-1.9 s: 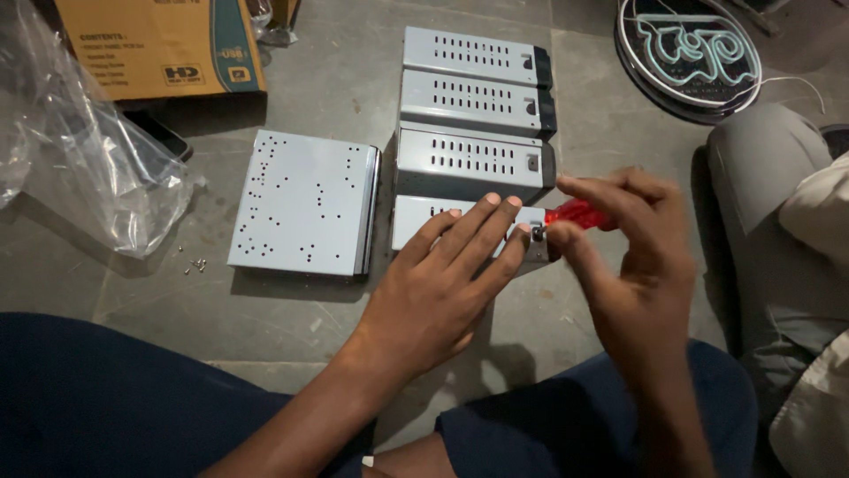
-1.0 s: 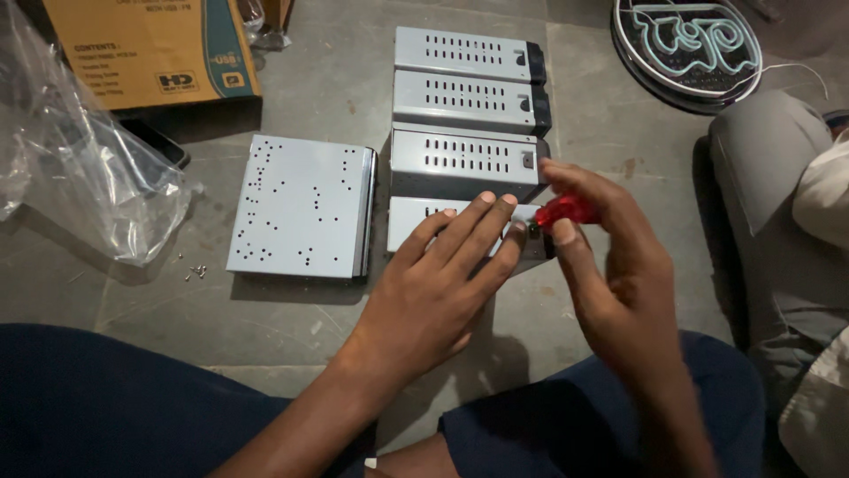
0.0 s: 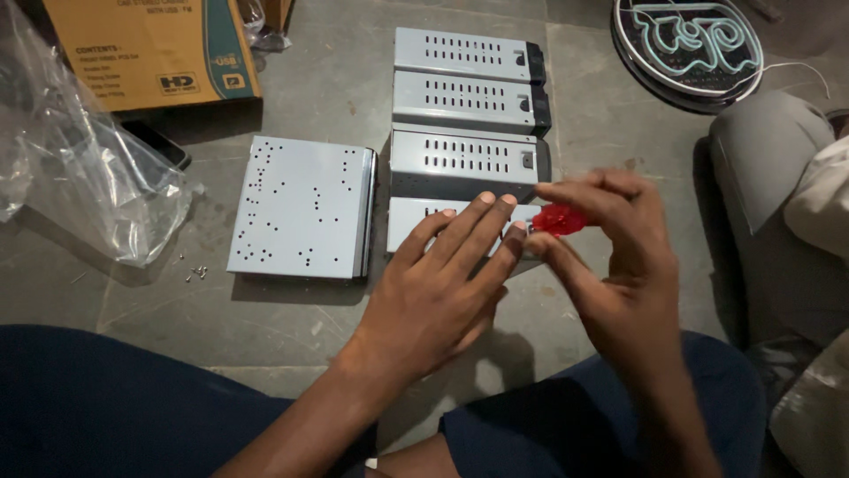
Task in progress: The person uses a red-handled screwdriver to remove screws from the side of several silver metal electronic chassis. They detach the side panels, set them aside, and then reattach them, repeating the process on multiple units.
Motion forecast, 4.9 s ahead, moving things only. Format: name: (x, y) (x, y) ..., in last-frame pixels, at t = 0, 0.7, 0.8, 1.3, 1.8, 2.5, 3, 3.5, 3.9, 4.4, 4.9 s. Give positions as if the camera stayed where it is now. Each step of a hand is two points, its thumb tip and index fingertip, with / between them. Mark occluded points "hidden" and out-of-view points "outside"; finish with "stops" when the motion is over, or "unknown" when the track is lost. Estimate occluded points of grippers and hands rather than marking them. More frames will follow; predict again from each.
red-handled stubby screwdriver: (557, 219) (577, 205) (587, 203) (589, 222) (579, 227) (583, 227) (571, 239) (561, 247) (569, 239) stops
left hand: (494, 294)/(515, 230) (534, 235)/(537, 211) (537, 232)/(538, 214) (530, 222)/(521, 211) (526, 223)/(519, 211) (525, 223)/(517, 213) (522, 225)/(516, 212) (516, 226)/(517, 210) (522, 223)/(517, 208) (528, 223)/(522, 210) (526, 230)/(519, 212)
right hand: (533, 245)/(550, 187) (578, 218)/(588, 163) (587, 213)/(607, 159) (583, 225)/(603, 183) (562, 244)/(587, 194) (572, 240)/(595, 199) (557, 255)/(569, 210) (561, 271)/(540, 215) (560, 252)/(567, 199) (563, 259)/(554, 205) (553, 252)/(569, 195)

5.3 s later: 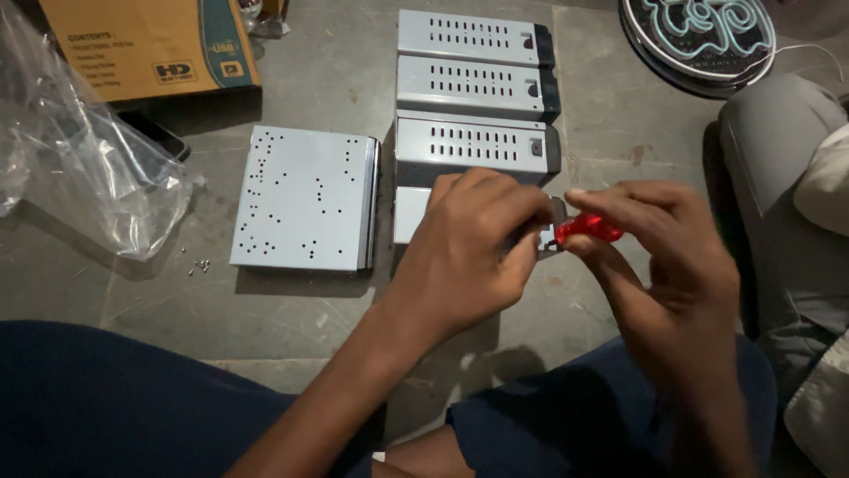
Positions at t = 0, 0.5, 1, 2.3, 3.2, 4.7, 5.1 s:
red-handled stubby screwdriver: (586, 230) (581, 238) (584, 235) (638, 222) (633, 211) (571, 271) (571, 271)
silver vented metal chassis: (471, 224) (473, 227) (470, 225) (475, 229) (481, 228) (481, 236) (491, 244)
black plastic front panel: (560, 218) (560, 218) (560, 218) (560, 218) (560, 218) (572, 231) (593, 231)
left hand: (533, 236)/(543, 216) (530, 253)/(547, 232) (539, 263)/(549, 234) (556, 255)/(545, 242) (186, 216)/(156, 225) (419, 286)/(397, 207) (440, 264)/(407, 215)
right hand: (573, 248)/(585, 192) (581, 256)/(570, 202) (594, 248)/(587, 198) (625, 228)/(649, 177) (647, 200)/(656, 179) (528, 281)/(531, 234) (549, 295)/(546, 243)

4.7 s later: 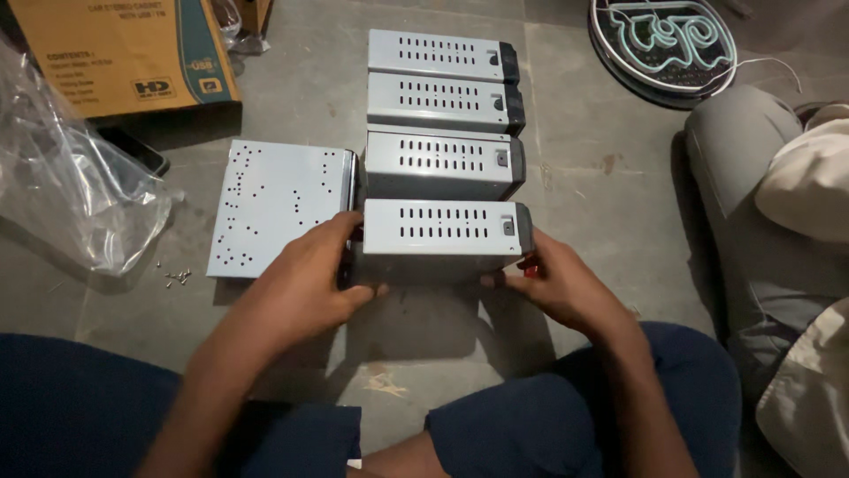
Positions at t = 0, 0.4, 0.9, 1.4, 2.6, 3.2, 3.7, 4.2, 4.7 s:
silver vented metal chassis: (440, 239) (445, 246) (388, 219) (393, 234) (397, 238) (345, 212) (469, 237) (458, 234) (455, 237)
black plastic front panel: (524, 231) (536, 230) (524, 210) (602, 177) (546, 217) stops
small clear bag of parts: hidden hidden hidden hidden hidden (503, 325) (533, 299) (512, 294) (595, 274)
left hand: (380, 290)/(357, 212) (391, 266)/(364, 220) (305, 189)/(329, 194) (307, 182)/(335, 216) (392, 253)/(335, 175) (235, 179)/(255, 183) (396, 266)/(383, 199) (387, 269)/(372, 201) (394, 269)/(372, 208)
right hand: (490, 282)/(493, 236) (506, 294)/(504, 244) (513, 237)/(498, 210) (605, 174)/(587, 219) (450, 256)/(392, 267) (494, 251)/(455, 265) (503, 287)/(502, 253) (490, 280)/(498, 248) (583, 242)/(609, 246)

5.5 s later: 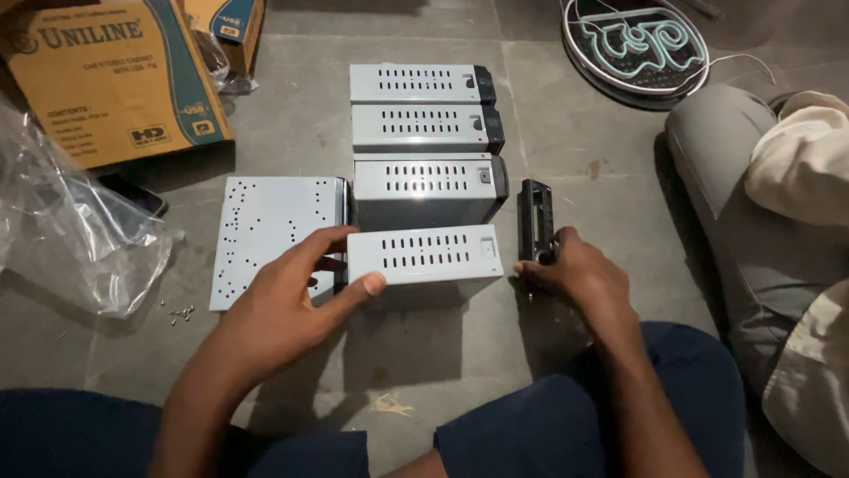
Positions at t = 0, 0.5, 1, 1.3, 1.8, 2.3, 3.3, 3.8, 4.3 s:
red-handled stubby screwdriver: (510, 280) (510, 280) (510, 280) (510, 280) (510, 280) (510, 280) (510, 280) (518, 268) (524, 260)
silver vented metal chassis: (428, 187) (428, 187) (452, 200) (479, 208) (592, 231) (599, 108) (420, 183) (414, 194) (429, 191)
black plastic front panel: (537, 232) (557, 217) (529, 214) stops
left hand: (386, 280)/(352, 236) (338, 220)/(330, 203) (399, 228)/(373, 203) (411, 242)/(389, 208) (411, 234)/(394, 226) (352, 198)/(355, 175) (323, 184)/(359, 212) (348, 184)/(355, 208) (438, 226)/(425, 182)
right hand: (517, 267)/(559, 253) (534, 223)/(563, 214) (536, 172)/(487, 199) (544, 176)/(510, 197) (666, 200)/(628, 206) (679, 192)/(688, 135) (498, 232)/(500, 179) (480, 241)/(487, 187) (515, 261)/(536, 247)

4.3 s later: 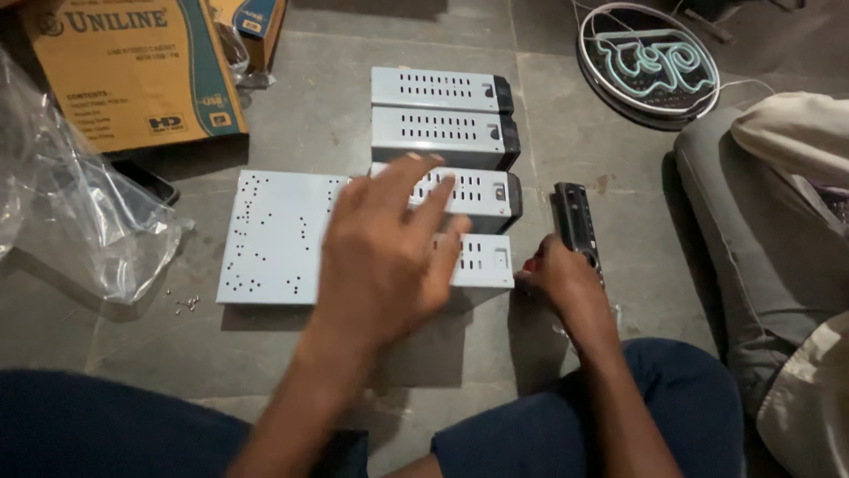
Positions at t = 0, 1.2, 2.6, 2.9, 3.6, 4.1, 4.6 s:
red-handled stubby screwdriver: (531, 268) (513, 164) (510, 164) (522, 166) (517, 148) (503, 170) (521, 170)
silver vented metal chassis: (451, 195) (429, 194) (433, 196) (440, 200) (443, 184) (449, 206) (445, 204)
left hand: (458, 231)/(448, 186) (505, 271)/(475, 209) (504, 279)/(476, 214) (512, 276)/(483, 207) (508, 257)/(484, 197) (482, 215)/(480, 208) (481, 205)/(488, 186)
right hand: (521, 269)/(542, 257) (499, 182)/(516, 133) (496, 170)/(495, 128) (512, 163)/(520, 126) (513, 157)/(508, 109) (493, 177)/(502, 147) (507, 172)/(516, 137)

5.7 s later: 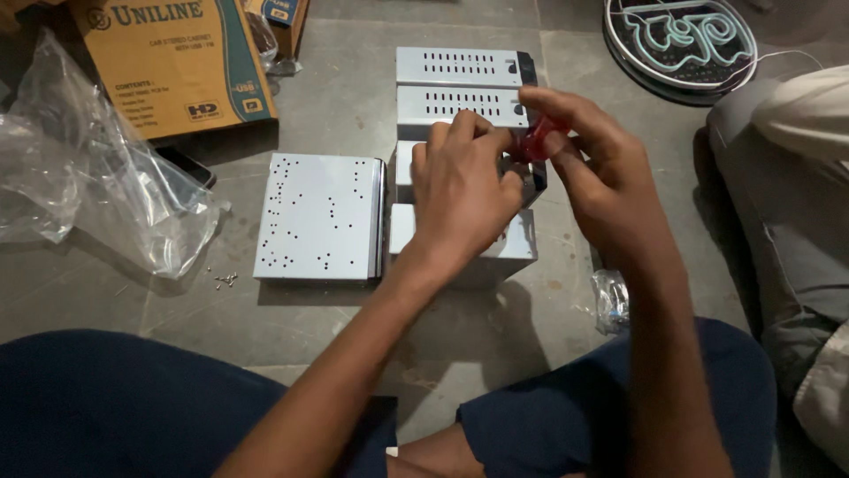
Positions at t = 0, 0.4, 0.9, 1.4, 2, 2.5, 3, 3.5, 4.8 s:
red-handled stubby screwdriver: (537, 141) (542, 138) (588, 139) (581, 147) (589, 151) (583, 154) (578, 148) (548, 153) (531, 168)
left hand: (508, 179)/(512, 146) (506, 174)/(509, 151) (508, 169)/(514, 152) (532, 161)/(517, 136) (493, 168)/(509, 147) (526, 167)/(518, 143) (500, 164)/(515, 143) (518, 151)/(502, 138) (509, 148)/(495, 142)
right hand: (545, 140)/(527, 97) (530, 147)/(524, 109) (590, 124)/(594, 99) (587, 130)/(590, 107) (599, 126)/(600, 102) (597, 134)/(598, 111) (586, 134)/(595, 105) (541, 148)/(551, 120) (538, 166)/(517, 136)

